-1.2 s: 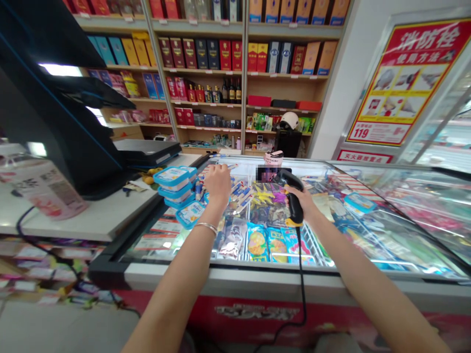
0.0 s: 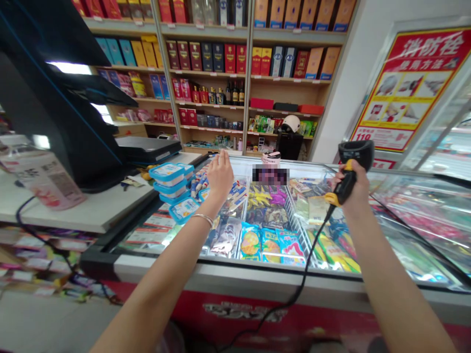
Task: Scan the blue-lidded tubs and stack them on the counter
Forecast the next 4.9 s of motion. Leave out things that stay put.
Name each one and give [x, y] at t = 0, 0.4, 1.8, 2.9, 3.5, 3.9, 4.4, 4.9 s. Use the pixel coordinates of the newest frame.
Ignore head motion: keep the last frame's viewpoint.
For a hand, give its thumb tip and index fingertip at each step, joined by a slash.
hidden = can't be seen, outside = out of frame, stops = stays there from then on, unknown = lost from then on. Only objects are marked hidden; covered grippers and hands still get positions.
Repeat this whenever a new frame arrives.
black and yellow barcode scanner: [349, 172] [395, 190] [411, 180] [288, 199] [292, 196] [288, 200] [285, 201] [359, 180]
small blue-wrapped snack stick: [215, 153] hidden [304, 178] [253, 178] [238, 168] hidden hidden hidden
left hand: [229, 166]/[229, 151] [305, 180]/[306, 174] [304, 183]/[304, 183] [248, 182]/[254, 178] [240, 176]/[240, 175] [202, 173]/[200, 168] [206, 182]/[204, 176] [245, 173]/[240, 162]
right hand: [350, 159]/[348, 166] [390, 182]/[391, 185] [408, 171]/[407, 174] [276, 192]/[285, 183] [284, 185]/[288, 186] [279, 189]/[283, 195] [277, 192]/[280, 196] [361, 172]/[361, 175]

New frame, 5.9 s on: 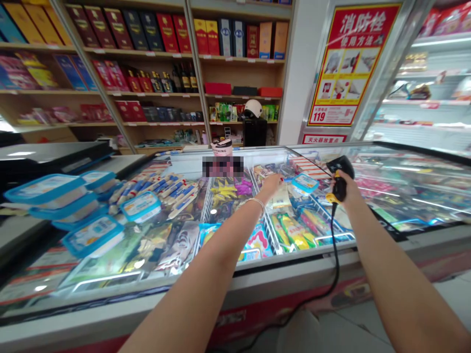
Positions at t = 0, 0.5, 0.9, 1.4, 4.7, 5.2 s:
black and yellow barcode scanner: [340, 178] [327, 167] [225, 185] [227, 199] hidden [256, 177]
blue-lidded tub: [305, 184] [305, 184] [305, 184] [305, 184] [299, 180] [190, 184]
small blue-wrapped snack stick: [283, 179] [216, 150] [167, 169] [176, 173] hidden hidden
left hand: [282, 182]/[283, 181] [220, 155]/[225, 154] [164, 168]/[170, 170] [172, 171]/[177, 171] [302, 185]/[288, 171] [189, 183]/[192, 170]
right hand: [335, 171]/[336, 173] [324, 157]/[324, 162] [215, 175]/[226, 174] [211, 190]/[227, 180] unknown

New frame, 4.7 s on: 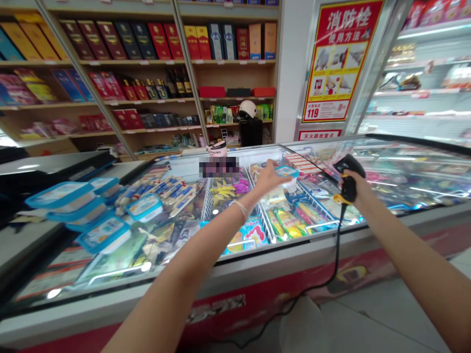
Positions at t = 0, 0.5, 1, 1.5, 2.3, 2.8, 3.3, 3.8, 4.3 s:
black and yellow barcode scanner: hidden [247, 174] [235, 191] [238, 189] [243, 184] [247, 179] [249, 178] [244, 184] [240, 188]
blue-lidded tub: [287, 175] [182, 183] [159, 181] [155, 181] [123, 201] [122, 199] [122, 199] [122, 199] [134, 195]
left hand: [292, 179]/[279, 167] [186, 183]/[188, 171] [174, 178]/[173, 168] [175, 177]/[171, 167] [149, 206]/[138, 192] [220, 183]/[224, 167] [223, 182]/[224, 167] [150, 172]/[142, 172] [159, 207]/[145, 182]

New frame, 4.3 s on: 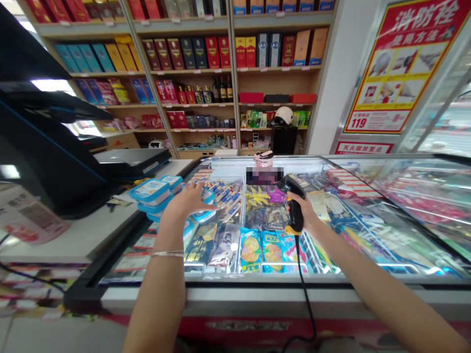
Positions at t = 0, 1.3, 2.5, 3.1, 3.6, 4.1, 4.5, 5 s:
black and yellow barcode scanner: [294, 202] [290, 215] [390, 203] [394, 204] [399, 201] [297, 194] [288, 212] [289, 215]
blue-lidded tub: [206, 197] [219, 196] [317, 193] [336, 193] stops
left hand: [215, 208]/[204, 182] [224, 202]/[229, 186] [318, 207]/[315, 181] [338, 205]/[334, 181] [305, 191]/[301, 173] [235, 197]/[235, 198] [234, 205]/[233, 207] [247, 200]/[244, 197]
right hand: [287, 194]/[291, 196] [276, 210]/[282, 194] [381, 191]/[385, 195] [383, 195]/[388, 198] [385, 193]/[389, 194] [289, 184]/[292, 186] [276, 202]/[279, 202] [276, 203]/[284, 200]

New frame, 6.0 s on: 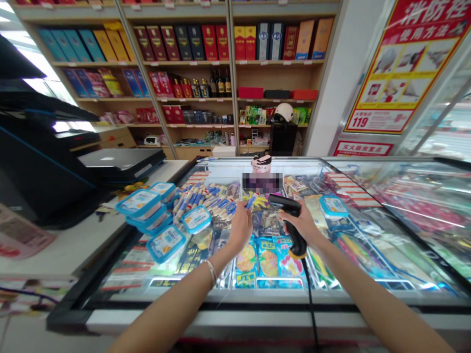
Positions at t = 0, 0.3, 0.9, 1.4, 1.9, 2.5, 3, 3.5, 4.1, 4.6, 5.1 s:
black and yellow barcode scanner: [291, 223] [291, 224] [291, 224] [341, 192] [379, 207] [379, 206] [310, 196] [286, 220] [285, 222] stops
small blue-wrapped snack stick: [249, 203] [252, 203] [253, 203] [274, 206] [310, 196] hidden hidden hidden hidden hidden hidden
small blue-wrapped snack stick: hidden hidden hidden hidden hidden hidden hidden [240, 211] [246, 202] stops
left hand: [250, 209]/[250, 206] [253, 207]/[252, 206] [253, 206]/[252, 205] [277, 207]/[276, 205] [307, 199]/[307, 196] [291, 185]/[293, 182] [242, 204]/[241, 198] [240, 221]/[241, 217] [246, 205]/[242, 205] [243, 204]/[244, 198] [242, 205]/[246, 199]
right hand: [278, 212]/[291, 205] [277, 215]/[290, 204] [280, 218]/[289, 204] [337, 183]/[338, 184] [380, 197]/[379, 202] [379, 195]/[379, 201] [304, 186]/[306, 189] [276, 208]/[280, 206] [272, 214]/[285, 206] stops

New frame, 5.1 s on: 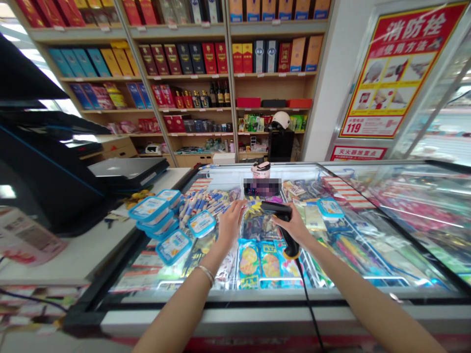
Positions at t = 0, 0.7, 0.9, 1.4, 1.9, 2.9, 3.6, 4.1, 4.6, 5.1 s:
black and yellow barcode scanner: [284, 226] [299, 208] [321, 199] [338, 192] [361, 202] [284, 223] [282, 227] [283, 227] [283, 225] [353, 209]
small blue-wrapped snack stick: [245, 204] [270, 192] [294, 190] hidden hidden hidden hidden hidden hidden hidden
small blue-wrapped snack stick: hidden hidden hidden hidden hidden [236, 204] [240, 210] [241, 207] [241, 205] [280, 201]
left hand: [245, 209]/[248, 203] [270, 200]/[271, 197] [296, 195]/[295, 192] [310, 228]/[307, 226] [346, 296]/[338, 281] [232, 205]/[232, 202] [244, 207]/[240, 205] [243, 206]/[239, 204] [243, 205]/[240, 203] [278, 204]/[279, 202]
right hand: [272, 218]/[283, 209] [299, 196]/[303, 198] [321, 188]/[321, 192] [342, 184]/[334, 190] [367, 196]/[363, 200] [274, 210]/[277, 212] [273, 215]/[276, 204] [275, 215]/[277, 203] [275, 214]/[277, 202] [344, 202]/[345, 203]

